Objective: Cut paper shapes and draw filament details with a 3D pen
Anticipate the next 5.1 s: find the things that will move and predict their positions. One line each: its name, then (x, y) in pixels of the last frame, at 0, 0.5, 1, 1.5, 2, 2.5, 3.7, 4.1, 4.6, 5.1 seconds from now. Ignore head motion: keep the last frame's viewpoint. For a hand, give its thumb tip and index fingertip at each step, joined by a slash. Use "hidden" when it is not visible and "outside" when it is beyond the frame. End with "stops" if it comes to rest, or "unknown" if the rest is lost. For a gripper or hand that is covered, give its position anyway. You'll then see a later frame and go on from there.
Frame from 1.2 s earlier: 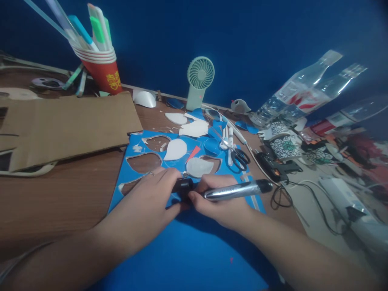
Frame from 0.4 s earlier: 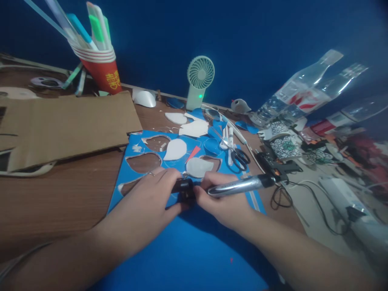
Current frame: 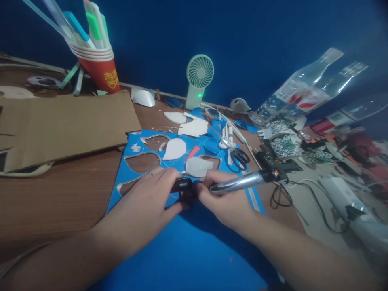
right hand: (200, 187)/(214, 197) (201, 187)/(215, 197) (193, 190)/(205, 200) (192, 191)/(205, 200) (199, 186)/(212, 197) (201, 187)/(214, 197) (199, 182)/(212, 195) (192, 182)/(201, 190) (191, 186)/(201, 194) (195, 182)/(206, 193)

